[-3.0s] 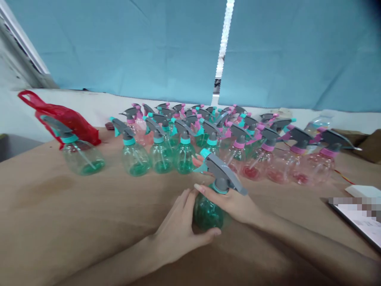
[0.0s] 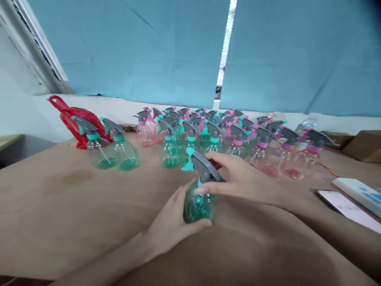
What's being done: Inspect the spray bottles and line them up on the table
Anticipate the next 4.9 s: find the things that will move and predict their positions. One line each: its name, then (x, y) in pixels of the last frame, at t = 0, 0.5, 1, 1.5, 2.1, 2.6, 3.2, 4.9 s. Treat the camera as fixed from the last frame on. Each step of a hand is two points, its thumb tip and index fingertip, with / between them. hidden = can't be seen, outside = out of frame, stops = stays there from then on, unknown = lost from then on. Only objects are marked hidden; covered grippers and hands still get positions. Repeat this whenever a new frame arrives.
green spray bottle with grey trigger head: (200, 199) (241, 199) (242, 195) (244, 190) (244, 191) (245, 190) stops
left hand: (208, 220)/(197, 181) (262, 227)/(245, 183) (241, 216)/(231, 176) (235, 210)/(228, 187) stops
right hand: (200, 191)/(201, 173) (245, 177)/(242, 162) unknown

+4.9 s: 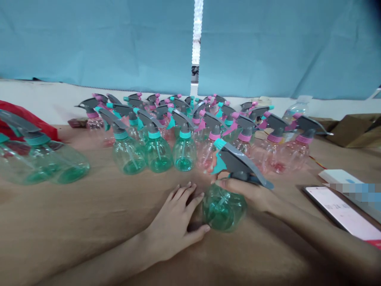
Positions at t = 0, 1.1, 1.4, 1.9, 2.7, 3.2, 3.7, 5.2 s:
right hand: (219, 182)/(216, 186) (217, 181)/(203, 159) (216, 181)/(204, 156) (215, 181)/(206, 158) (222, 184)/(213, 169) (216, 181)/(203, 161) (217, 179)/(211, 172) (220, 182)/(213, 180)

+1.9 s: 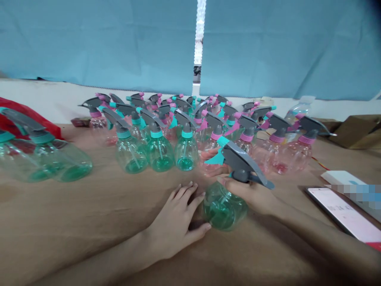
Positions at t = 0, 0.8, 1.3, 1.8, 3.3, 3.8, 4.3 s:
right hand: (217, 180)/(207, 158) (224, 183)/(215, 168) (218, 180)/(205, 160) (219, 178)/(212, 171) (222, 181)/(215, 179) (222, 181)/(213, 179) unknown

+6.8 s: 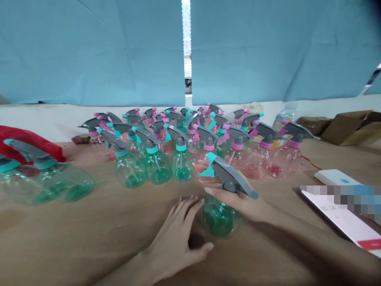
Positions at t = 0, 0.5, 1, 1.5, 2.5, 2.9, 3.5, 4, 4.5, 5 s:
green spray bottle with grey trigger head: (222, 207) (188, 219) (91, 243) (90, 196) (96, 179) (98, 173) stops
green spray bottle with grey trigger head: (129, 166) (129, 166) (129, 166) (127, 171) (135, 172) (133, 198) (197, 220) (228, 209) stops
left hand: (206, 245)/(204, 203) (188, 248)/(182, 206) (87, 260)/(76, 230) (82, 204)/(68, 188) (88, 188)/(75, 170) (110, 228)/(98, 196) (202, 264)/(185, 205) (244, 253)/(222, 192) (215, 239)/(206, 193) (215, 238)/(205, 196)
right hand: (208, 192)/(201, 163) (168, 207)/(161, 176) (14, 262)/(37, 212) (88, 157)/(102, 143) (108, 154)/(116, 149) (98, 179)/(111, 174) (186, 235)/(184, 194) (223, 189)/(220, 179) (220, 181)/(225, 185) (219, 185)/(213, 175)

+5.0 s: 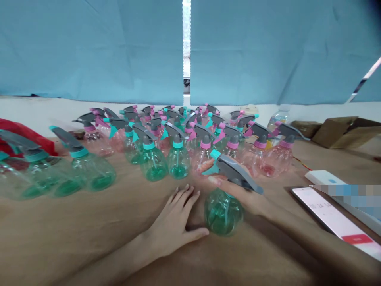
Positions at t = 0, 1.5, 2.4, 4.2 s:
right hand: (212, 180)/(207, 170) (212, 180)/(207, 170) (212, 180)/(207, 171) (207, 187)/(199, 165)

